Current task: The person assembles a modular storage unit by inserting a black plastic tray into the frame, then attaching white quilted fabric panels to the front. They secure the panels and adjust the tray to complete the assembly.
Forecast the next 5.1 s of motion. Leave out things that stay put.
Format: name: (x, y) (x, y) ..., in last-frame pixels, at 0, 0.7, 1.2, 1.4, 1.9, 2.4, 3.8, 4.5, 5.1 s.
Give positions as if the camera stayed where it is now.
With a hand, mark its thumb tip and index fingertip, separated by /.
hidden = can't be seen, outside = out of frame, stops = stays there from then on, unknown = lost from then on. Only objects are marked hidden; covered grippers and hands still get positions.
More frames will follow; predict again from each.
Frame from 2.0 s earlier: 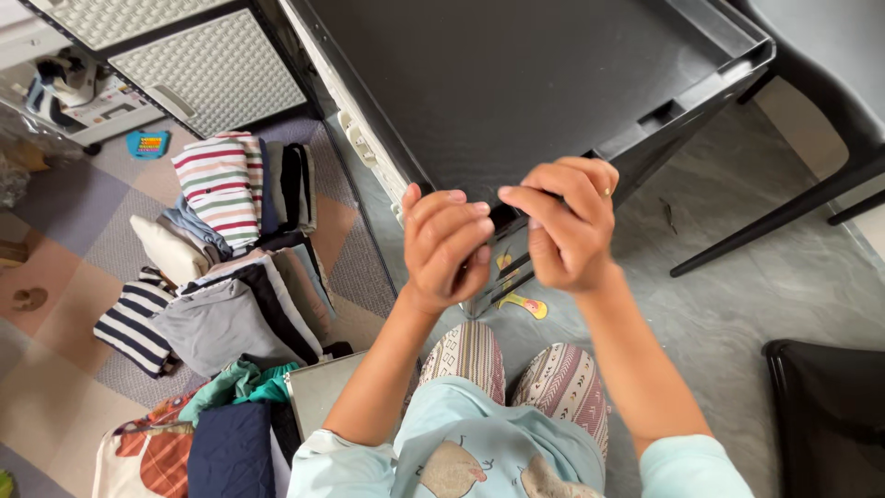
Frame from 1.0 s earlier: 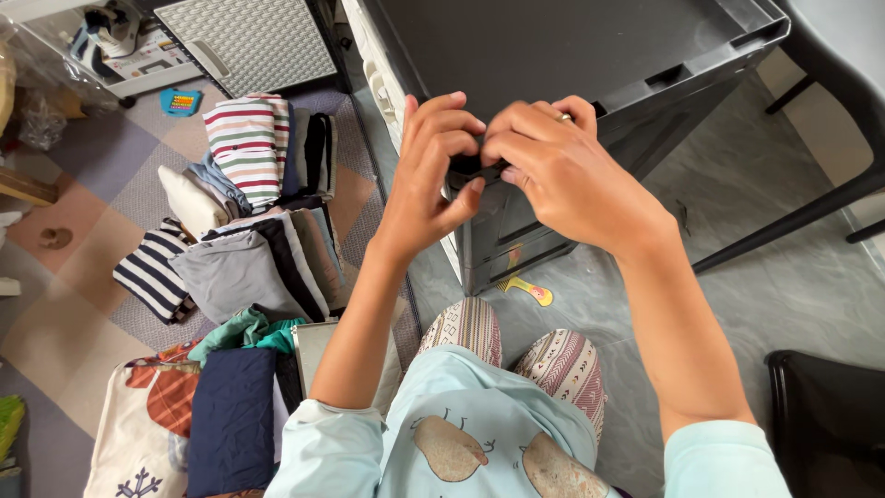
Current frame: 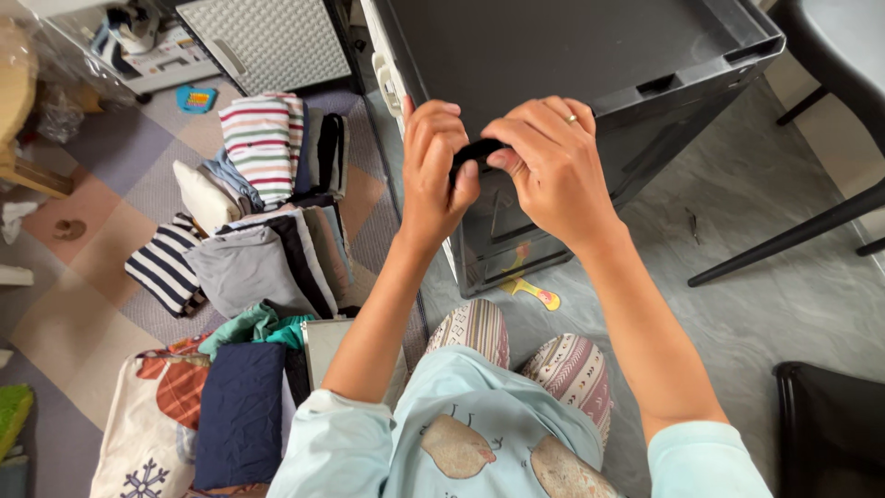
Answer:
black plastic storage cabinet with white doors: (560, 86) (539, 92) (527, 101) (526, 109) (521, 107) (521, 101) (519, 76) (530, 83) (539, 62)
left hand: (476, 156)/(462, 150) (471, 208)/(394, 169) (400, 175)/(338, 135) (410, 165)/(344, 134) (660, 165)/(674, 120) (648, 170)/(664, 130) (648, 173)/(659, 131) (546, 158)/(535, 99) (415, 168)/(421, 116)
right hand: (487, 152)/(489, 136) (809, 58)/(758, 53) (694, 155)/(707, 119) (676, 162)/(704, 130) (671, 175)/(693, 137) (662, 176)/(681, 139) (672, 173)/(684, 130) (679, 158)/(696, 126) (471, 160)/(468, 118)

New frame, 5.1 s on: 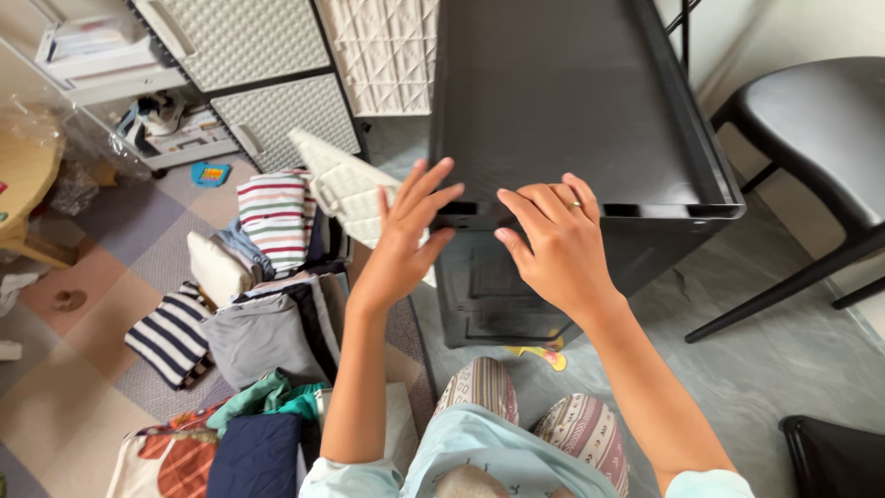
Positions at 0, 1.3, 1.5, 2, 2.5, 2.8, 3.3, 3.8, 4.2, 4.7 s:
black plastic storage cabinet with white doors: (560, 159) (538, 166) (545, 169) (557, 167) (552, 171) (544, 175) (557, 199) (547, 218) (515, 203) (514, 193)
left hand: (451, 237)/(461, 195) (461, 218)/(462, 189) (465, 217)/(463, 180) (470, 228)/(468, 203) (466, 237)/(454, 205) (502, 266)/(429, 227) (508, 261)/(423, 223) (468, 271)/(387, 209) (433, 235)/(370, 175) (600, 308)/(532, 250)
right hand: (504, 232)/(505, 198) (479, 206)/(470, 189) (482, 205)/(473, 187) (525, 212)/(523, 196) (594, 197)/(602, 183) (689, 190)/(672, 182) (719, 231)/(709, 236) (671, 305)/(661, 311) (585, 307)/(573, 282) (630, 232)/(651, 186)

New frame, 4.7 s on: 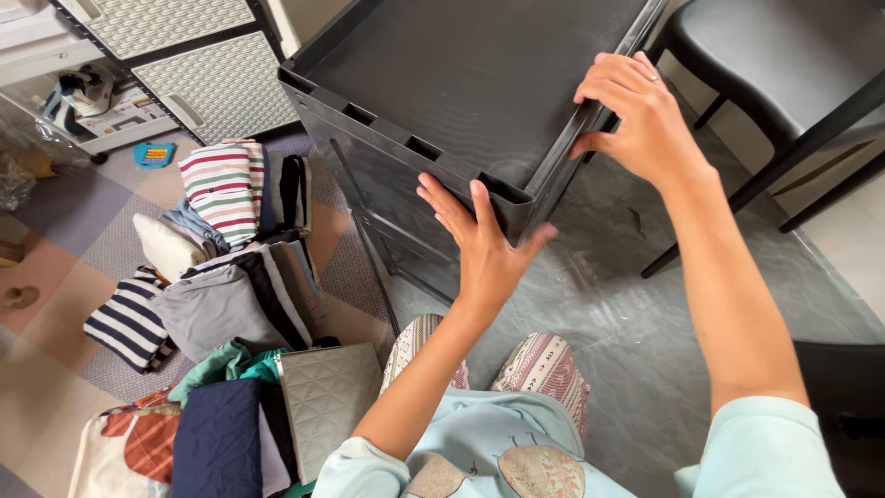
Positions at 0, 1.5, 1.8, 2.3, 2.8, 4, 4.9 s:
black plastic storage cabinet with white doors: (449, 125) (498, 111) (498, 111) (504, 102) (495, 97) (484, 98) (505, 90)
left hand: (549, 232)/(470, 177) (412, 214)/(329, 216) (430, 203)/(326, 220) (403, 147)/(301, 134) (401, 132)/(298, 114) (606, 196)/(599, 150) (597, 174)/(590, 180)
right hand: (571, 153)/(584, 101) (744, 71)/(784, 52) (748, 42)/(744, 58) (742, 92)/(740, 81) (678, 107)/(723, 65) (744, 176)/(752, 164) (728, 115)/(710, 132)

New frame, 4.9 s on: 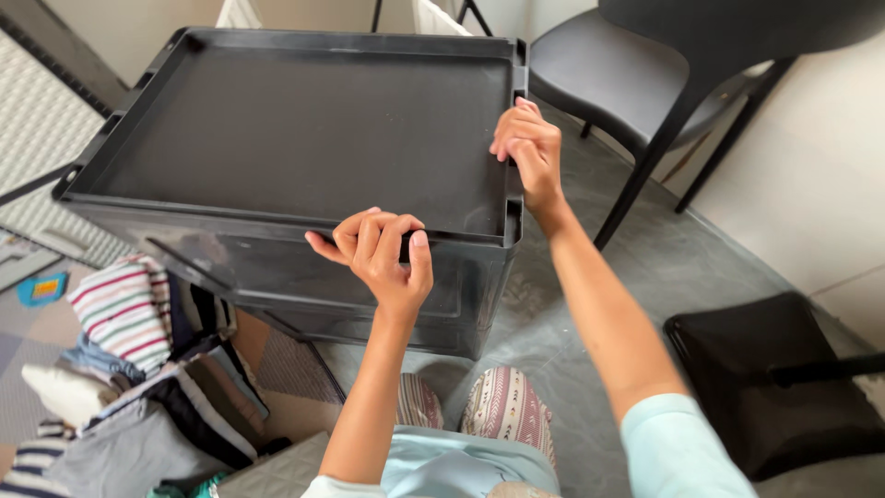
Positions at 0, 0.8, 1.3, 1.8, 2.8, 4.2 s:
black plastic storage cabinet with white doors: (311, 180) (345, 183) (325, 188) (322, 195) (355, 211) (302, 187)
left hand: (422, 228)/(422, 232) (304, 242)/(312, 238) (259, 255)/(277, 255) (472, 204)/(445, 167) (468, 193)/(444, 195) (445, 191)/(423, 204)
right hand: (514, 142)/(509, 158) (456, 202)/(448, 213) (388, 214)/(380, 219) (519, 156)/(496, 115) (496, 178)/(486, 161) (419, 105)/(444, 141)

